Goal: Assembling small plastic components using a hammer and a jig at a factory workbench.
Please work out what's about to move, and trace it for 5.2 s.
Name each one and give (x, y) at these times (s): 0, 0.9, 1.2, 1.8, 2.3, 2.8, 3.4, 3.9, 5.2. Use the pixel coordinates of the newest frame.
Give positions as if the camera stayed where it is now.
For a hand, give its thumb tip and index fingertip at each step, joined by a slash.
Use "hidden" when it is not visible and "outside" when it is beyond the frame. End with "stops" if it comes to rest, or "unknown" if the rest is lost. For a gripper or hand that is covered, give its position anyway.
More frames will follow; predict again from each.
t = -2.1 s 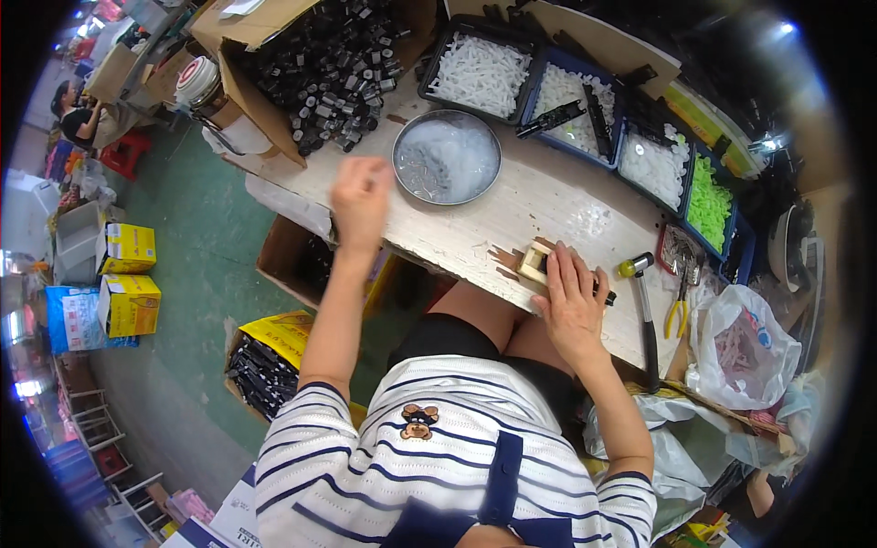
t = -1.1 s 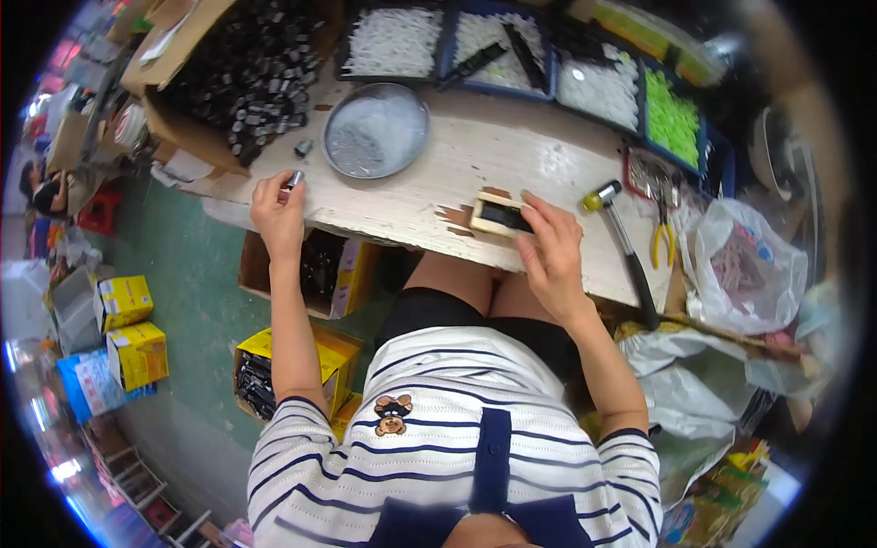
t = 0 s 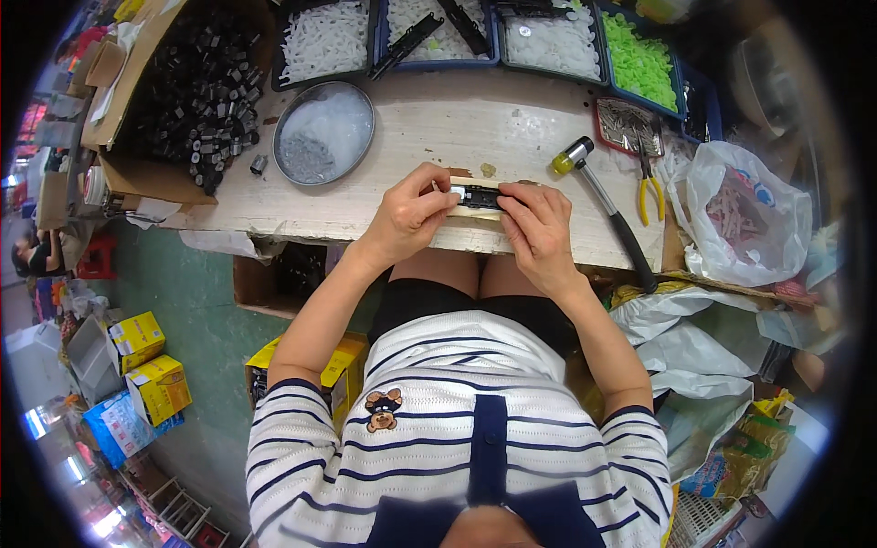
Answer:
small white plastic gear: hidden hidden hidden hidden (426, 51) (430, 49) (465, 160) (479, 201) (467, 187)
thin metal axle pin: hidden hidden hidden hidden hidden hidden (581, 131) (474, 186) (471, 191)
left hand: (450, 209)/(454, 198) (446, 150)/(441, 137) (420, 28)/(418, 20) (435, 49)/(428, 41) (424, 49)/(425, 46) (422, 52)/(424, 42) (462, 166)/(466, 153) (478, 212)/(476, 179) (464, 194)/(467, 177)
right hand: (508, 218)/(506, 200) (573, 177)/(575, 159) (639, 144)/(640, 133) (623, 137)/(628, 127) (624, 146)/(632, 132) (607, 121)/(610, 113) (587, 131)/(584, 125) (485, 187)/(486, 188) (486, 193)/(485, 189)

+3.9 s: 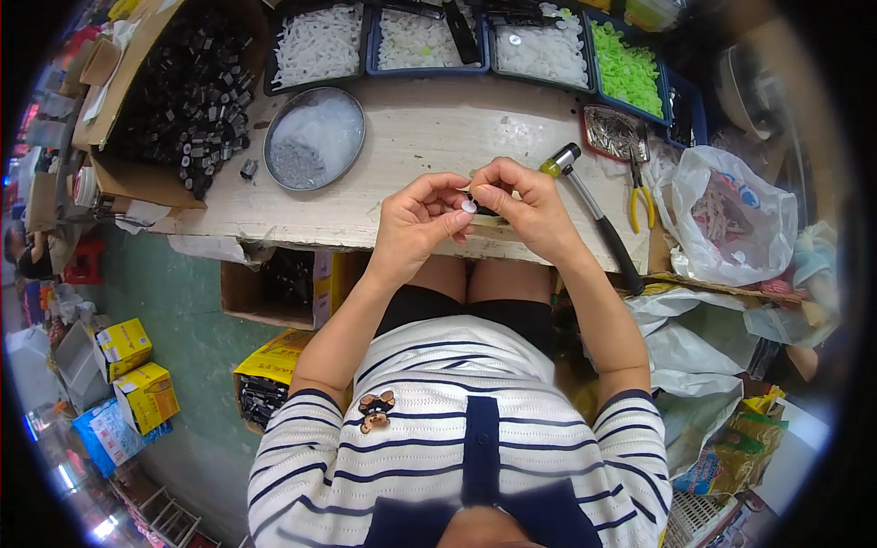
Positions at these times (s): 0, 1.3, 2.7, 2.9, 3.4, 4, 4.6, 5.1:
small white plastic gear: (469, 205) (457, 192) hidden hidden hidden hidden hidden hidden
small white plastic gear: hidden hidden hidden (543, 64) (509, 189) (489, 182) (469, 204) hidden
thin metal axle pin: hidden hidden hidden hidden (520, 179) (490, 175) (474, 204) hidden
left hand: (468, 216)/(466, 184) (454, 199)/(456, 182) (527, 47)/(529, 42) (538, 66)/(543, 62) (505, 193)/(515, 179) (477, 185)/(484, 178) (466, 221)/(468, 191) (472, 213)/(475, 194)
right hand: (475, 192)/(476, 192) (475, 198)/(474, 193) (613, 147)/(602, 129) (600, 142)/(595, 126) (528, 175)/(525, 175) (504, 189)/(502, 177) (487, 213)/(483, 204) (529, 195)/(525, 186)

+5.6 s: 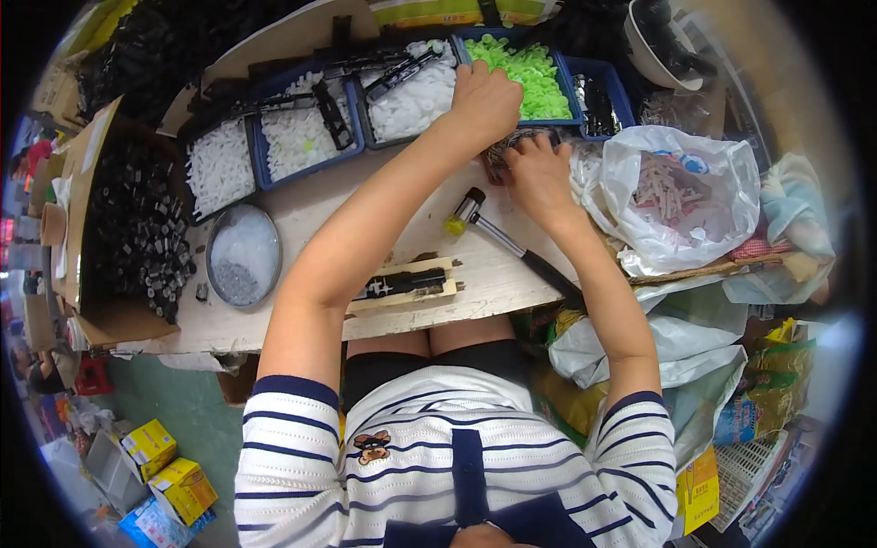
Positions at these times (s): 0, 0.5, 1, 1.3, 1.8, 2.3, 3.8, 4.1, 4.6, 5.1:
small green plastic gear: hidden hidden (471, 197) (430, 263) (407, 267) (393, 268) (395, 281) stops
left hand: (510, 111)/(502, 101) (500, 100)/(499, 99) (463, 200)/(472, 196) (428, 270)/(436, 252) (397, 270)/(407, 257) (388, 273)/(391, 259) (397, 286)/(389, 276) (398, 289)/(392, 272) (239, 182)/(227, 168) (222, 168)/(222, 162)
right hand: (515, 170)/(510, 162) (515, 168)/(511, 165) (498, 193)/(500, 190) (440, 244)/(446, 241) (414, 263)/(415, 256) (409, 276)/(405, 269) (482, 235)/(484, 229) (647, 181)/(653, 172) (649, 201)/(649, 190) (667, 203)/(676, 194)

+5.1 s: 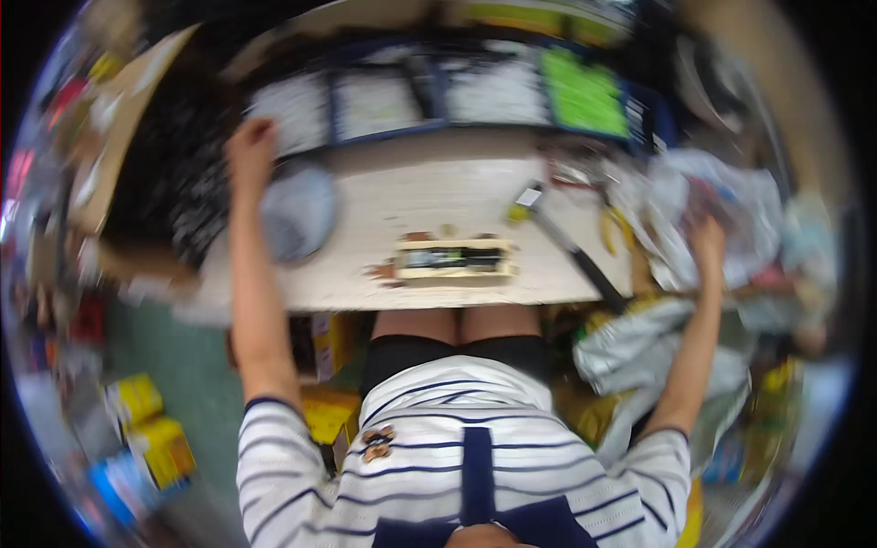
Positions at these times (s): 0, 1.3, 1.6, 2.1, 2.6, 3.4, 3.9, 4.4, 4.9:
short white plastic rod: hidden hidden hidden hidden (248, 130) (270, 236) (291, 231) (398, 236) (412, 252)
white plastic slider shaft: hidden hidden hidden hidden hidden (633, 203) (515, 230) (427, 239) (429, 254)
left hand: (270, 130)/(271, 124) (286, 144)/(280, 123) (279, 127)/(273, 119) (303, 122)/(296, 108) (255, 136)/(254, 125) (268, 244)/(272, 234) (284, 237)/(283, 229) (383, 241)/(385, 230) (402, 255)/(404, 244)
right hand: (690, 222)/(698, 215) (691, 205)/(694, 196) (694, 207)/(698, 201) (689, 211)/(694, 203) (693, 208)/(699, 202) (636, 208)/(639, 196) (530, 231)/(527, 214) (445, 249)/(442, 232) (457, 256)/(449, 247)

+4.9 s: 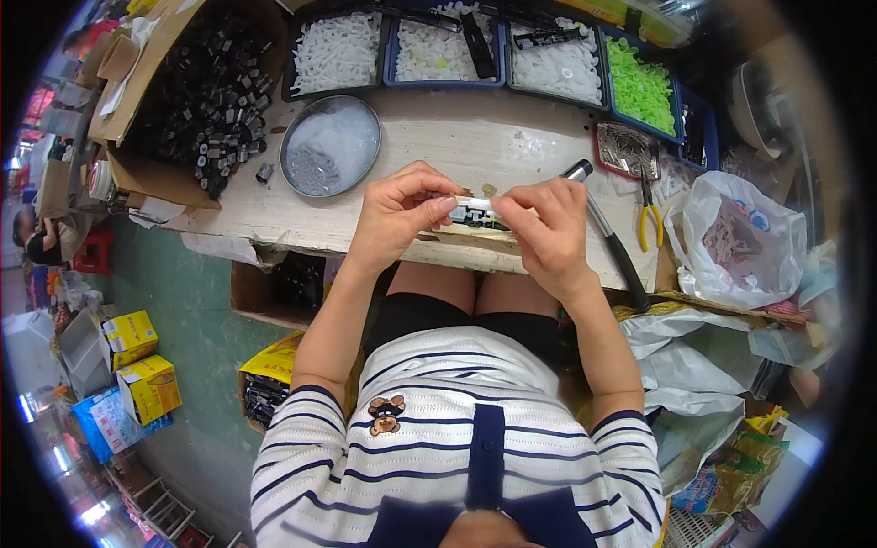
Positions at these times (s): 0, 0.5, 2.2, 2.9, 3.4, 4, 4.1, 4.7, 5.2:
short white plastic rod: (465, 201) (490, 216) (501, 217) (507, 219) (502, 225) (501, 211) hidden hidden hidden
white plastic slider shaft: (486, 204) (516, 220) (523, 222) (531, 224) (531, 224) (531, 224) hidden hidden hidden
black plastic housing cover: hidden hidden hidden hidden hidden (549, 164) (512, 201) (471, 213) (492, 218)
left hand: (452, 203)/(456, 193) (480, 224)/(491, 207) (487, 225)/(490, 222) (490, 232)/(494, 226) (482, 236)/(486, 231) (462, 226)/(460, 201) (451, 226)/(450, 199) (455, 223)/(456, 192) (451, 229)/(484, 213)
right hand: (507, 216)/(503, 204) (525, 231)/(523, 214) (542, 243)/(530, 235) (587, 56)/(570, 40) (663, 69)/(658, 58) (542, 183)/(549, 157) (510, 213)/(513, 184) (471, 226)/(469, 196) (583, 212)/(588, 191)

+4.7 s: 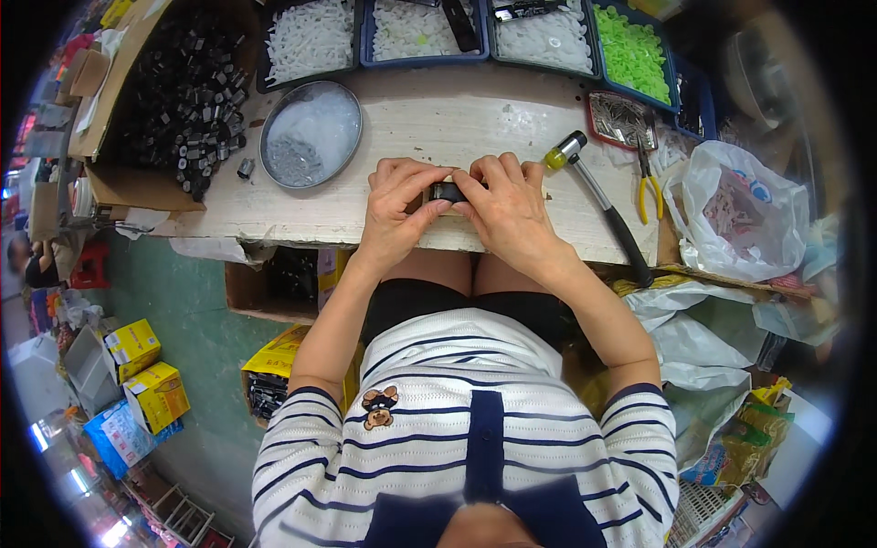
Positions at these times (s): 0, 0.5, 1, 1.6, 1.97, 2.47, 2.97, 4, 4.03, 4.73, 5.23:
black plastic lower housing: (492, 203) (492, 203) (492, 203) (492, 203) (492, 203) (492, 203) (492, 203) (450, 170) (449, 175) (482, 223) (454, 259)
black plastic housing cover: (462, 193) (484, 197) (490, 194) (491, 197) (497, 195) (476, 195) (476, 195) (448, 167) (450, 173) (479, 224) (453, 260)
yellow-tipped mallet with black handle: (604, 203) (608, 205) (590, 246) (590, 253) (600, 240) (574, 210) (526, 208) (601, 211) stops
yellow-handled pliers: (647, 179) (647, 179) (647, 179) (647, 179) (647, 179) (647, 179) (647, 179) (637, 173) (636, 169) (543, 245) (511, 278)
left hand: (446, 204)/(445, 172) (442, 211)/(476, 192) (449, 207)/(484, 194) (457, 212)/(481, 194) (449, 205)/(481, 192) (445, 203)/(474, 157) (431, 219)/(425, 167) (442, 145)/(452, 129) (444, 148)/(453, 132) (501, 228)/(505, 200) (461, 265)/(466, 234)
right hand: (463, 206)/(458, 175) (579, 186)/(583, 164) (560, 229)/(556, 207) (550, 231)/(557, 228) (566, 212)/(570, 207) (526, 195)/(530, 195) (484, 169)/(494, 173) (626, 188)/(637, 187) (628, 187)/(638, 186) (540, 259)/(545, 246) (505, 293)/(516, 277)

